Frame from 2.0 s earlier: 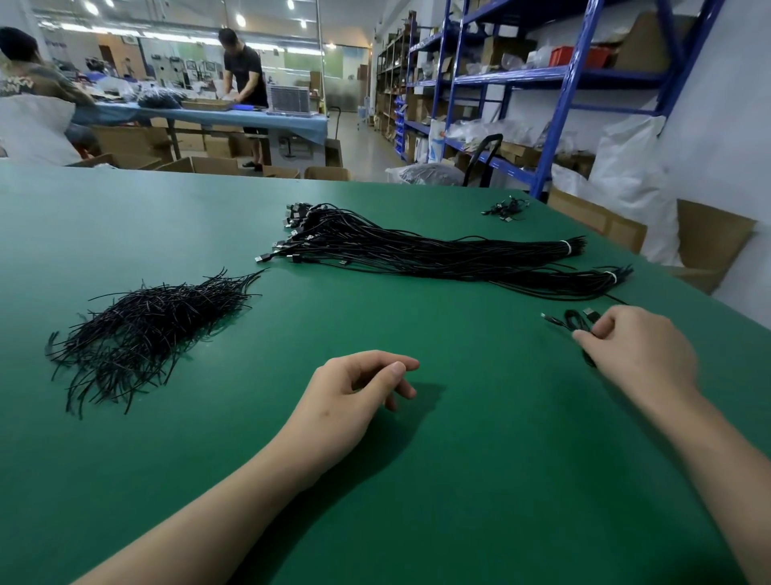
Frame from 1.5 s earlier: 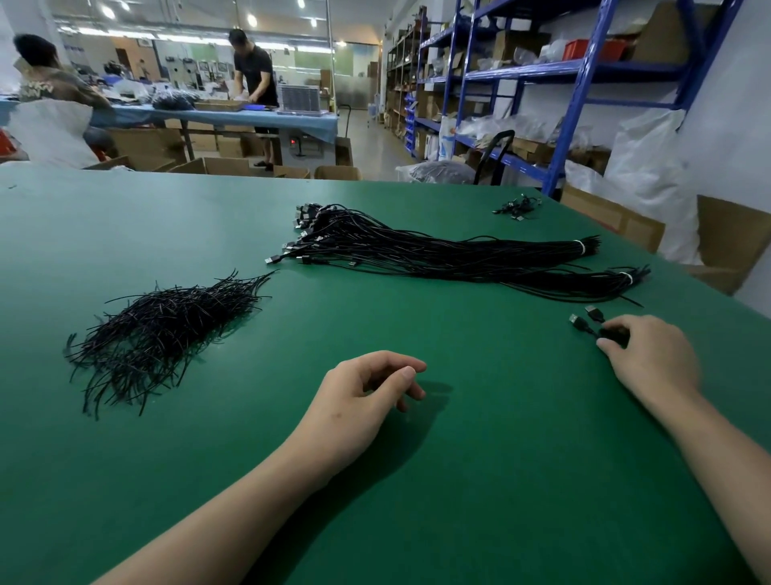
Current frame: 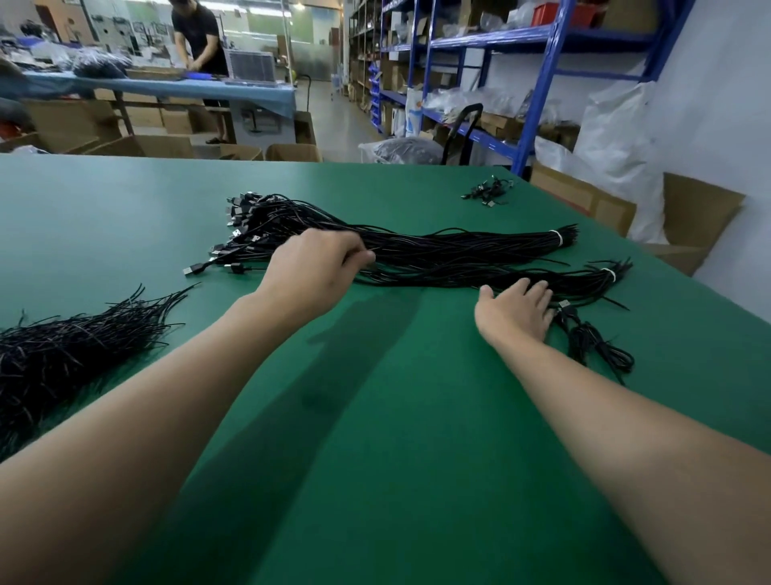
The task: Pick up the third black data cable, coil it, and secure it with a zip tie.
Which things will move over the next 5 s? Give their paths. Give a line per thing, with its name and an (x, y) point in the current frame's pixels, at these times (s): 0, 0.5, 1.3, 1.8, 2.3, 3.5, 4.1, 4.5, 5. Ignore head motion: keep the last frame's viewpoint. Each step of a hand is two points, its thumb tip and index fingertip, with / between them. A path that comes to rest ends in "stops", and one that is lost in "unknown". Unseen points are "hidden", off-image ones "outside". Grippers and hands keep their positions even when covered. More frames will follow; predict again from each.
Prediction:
black USB data cable: (369, 257) (365, 305) (216, 129) (294, 228) (310, 268) (445, 214) (385, 261) (367, 268) (453, 216)
left hand: (370, 248)/(361, 256) (350, 295)/(350, 326) (158, 133)/(175, 147) (308, 190)/(306, 211) (288, 245)/(325, 204) (397, 303)/(376, 332) (382, 243)/(377, 259) (321, 182)/(347, 204) (408, 300)/(409, 327)
right hand: (489, 286)/(530, 279) (469, 269)/(494, 252) (446, 285)/(470, 248) (265, 215)/(238, 254) (296, 248)/(287, 282) (445, 121)/(404, 161) (366, 164)/(361, 285) (348, 181)/(346, 241) (443, 127)/(396, 161)

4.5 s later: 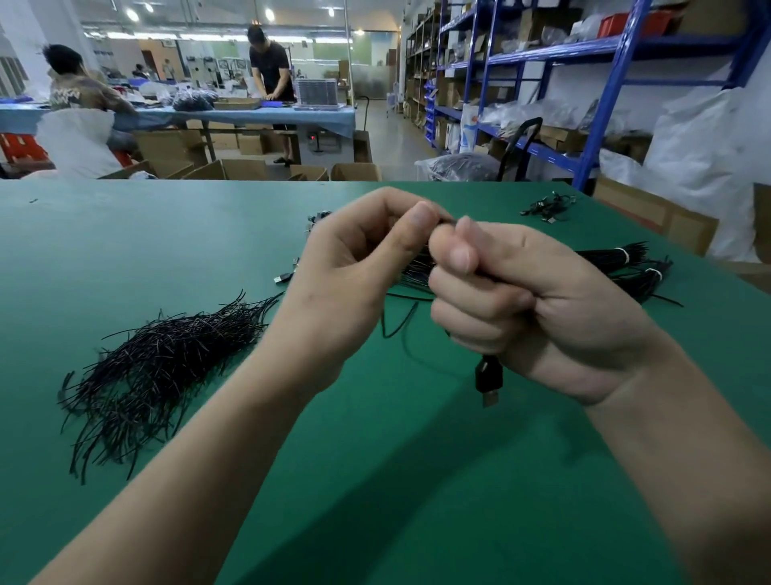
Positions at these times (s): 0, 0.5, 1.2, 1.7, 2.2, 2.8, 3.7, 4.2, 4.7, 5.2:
black USB data cable: (464, 283) (528, 243) (474, 295) (533, 241) (443, 263) (449, 302) (453, 289) (439, 288) (386, 218) (466, 277)
left hand: (427, 218)/(445, 234) (486, 310)/(486, 332) (455, 250)/(420, 281) (483, 311)/(488, 341) (459, 289)/(438, 294) (448, 303)/(447, 287) (436, 274)/(420, 283) (423, 262)/(409, 270) (372, 207)/(355, 223) (457, 289)/(434, 301)
right hand: (456, 221)/(460, 266) (521, 172)/(482, 199) (459, 250)/(456, 355) (528, 164)/(493, 196) (429, 244)/(450, 297) (421, 334)/(447, 361) (427, 313)/(420, 331) (444, 302)/(440, 278) (457, 203)/(405, 299) (484, 228)/(455, 251)

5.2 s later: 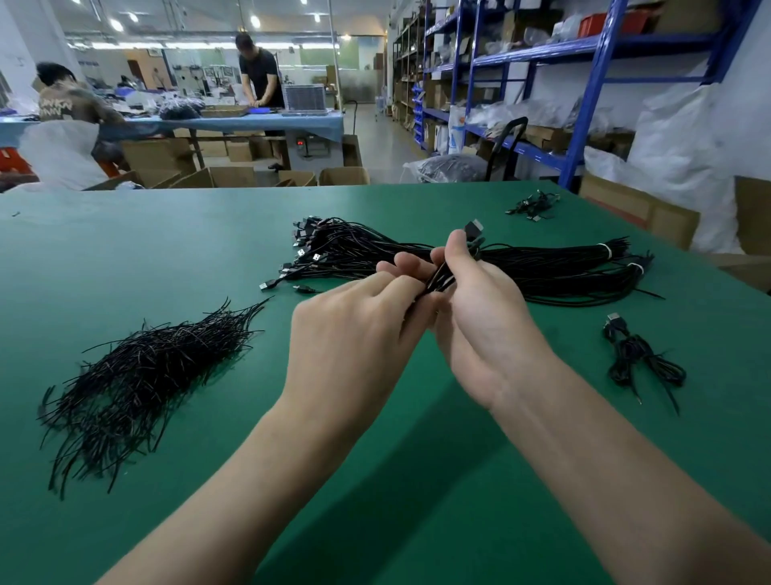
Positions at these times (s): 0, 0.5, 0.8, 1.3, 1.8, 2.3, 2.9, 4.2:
black USB data cable: (441, 277) (445, 240) (403, 253) (396, 261) (392, 286) (396, 301) (395, 296) (375, 319)
left hand: (431, 289)/(410, 303) (410, 244)/(409, 239) (407, 258)/(428, 252) (399, 263)/(422, 258) (388, 271)/(413, 280) (381, 251)/(398, 271) (275, 313)/(271, 321) (224, 339)/(231, 339)
right hand: (458, 229)/(430, 252) (429, 232)/(425, 262) (396, 266)/(390, 274) (390, 277)/(373, 276) (383, 294)/(379, 315) (387, 271)/(369, 313) (391, 282)/(393, 317) (366, 326)/(363, 343)

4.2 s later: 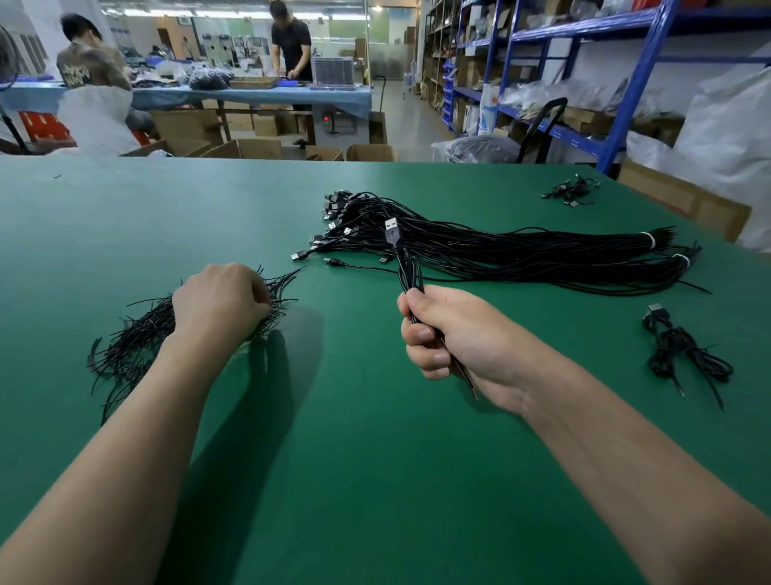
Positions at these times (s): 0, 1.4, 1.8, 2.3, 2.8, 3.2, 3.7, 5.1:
black USB data cable: (416, 289) (453, 236) (440, 234) (440, 233) (447, 237) (449, 234) (451, 235) (441, 232)
black twist tie: hidden (439, 232) (435, 239) (449, 237) (463, 246) (469, 253) (477, 239) (465, 228)
left hand: (259, 304)/(266, 304) (431, 241)/(433, 229) (422, 246)/(422, 233) (430, 240)/(437, 242) (439, 248)/(440, 217) (455, 252)/(449, 216) (457, 240)/(456, 210) (458, 230)/(462, 199)
right hand: (406, 297)/(403, 312) (447, 240)/(430, 268) (436, 245)/(428, 273) (434, 243)/(426, 269) (438, 249)/(424, 265) (442, 260)/(440, 282) (440, 269)/(418, 283) (469, 218)/(488, 247)

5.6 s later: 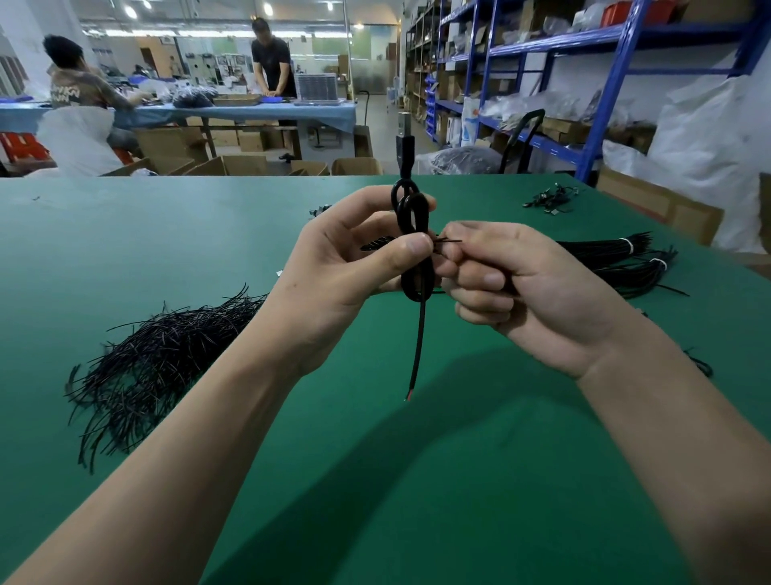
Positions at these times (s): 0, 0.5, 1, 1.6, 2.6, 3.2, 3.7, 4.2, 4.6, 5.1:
black USB data cable: (416, 247) (425, 251) (413, 249) (430, 258) (434, 243) (434, 253) (454, 240) (433, 244) (450, 236) (435, 246)
black twist tie: (445, 241) (449, 248) (438, 251) (447, 253) (459, 246) (444, 242) stops
left hand: (430, 242)/(432, 209) (436, 247)/(445, 215) (427, 251)/(429, 228) (435, 266)/(443, 234) (436, 244)/(446, 221) (434, 238)/(437, 254) (428, 242)/(443, 225) (437, 247)/(440, 236) (429, 242)/(445, 227) (434, 252)/(437, 242)
right hand: (450, 229)/(453, 263) (452, 229)/(458, 255) (461, 207)/(456, 276) (437, 234)/(452, 285) (448, 247)/(475, 269) (453, 213)/(472, 273) (458, 240)/(483, 264) (453, 218)/(476, 269) (459, 231)/(487, 264) (453, 219)/(481, 266)

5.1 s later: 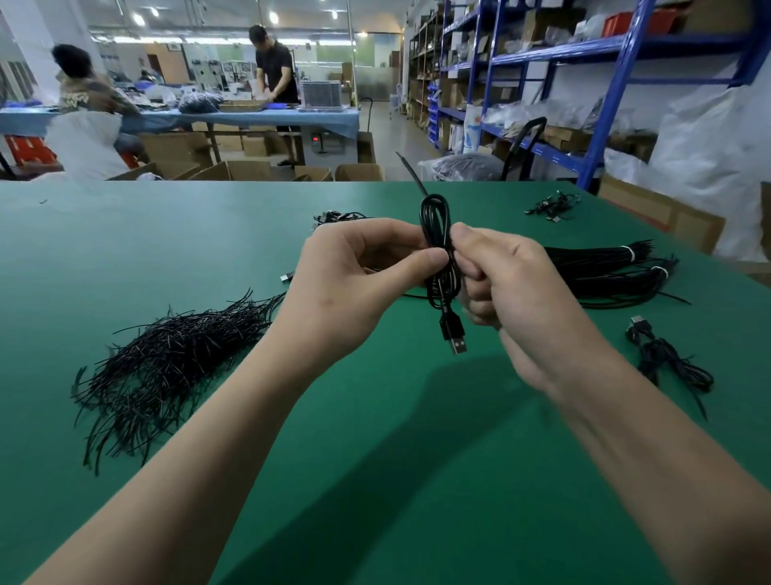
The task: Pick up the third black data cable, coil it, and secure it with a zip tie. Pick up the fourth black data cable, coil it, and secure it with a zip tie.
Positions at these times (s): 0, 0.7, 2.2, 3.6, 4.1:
black USB data cable: (438, 253) (432, 247) (454, 308) (626, 357) (626, 357)
black twist tie: (451, 247) (446, 249) (452, 303) hidden hidden
black USB data cable: hidden hidden (373, 289) (373, 289) (446, 284)
left hand: (438, 260)/(441, 250) (437, 232)/(448, 287) (444, 297)/(459, 317) (412, 309)/(411, 285) (439, 283)/(430, 293)
right hand: (457, 227)/(484, 274) (459, 223)/(479, 278) (453, 299)/(457, 312) (472, 314)/(481, 306) (474, 299)/(487, 284)

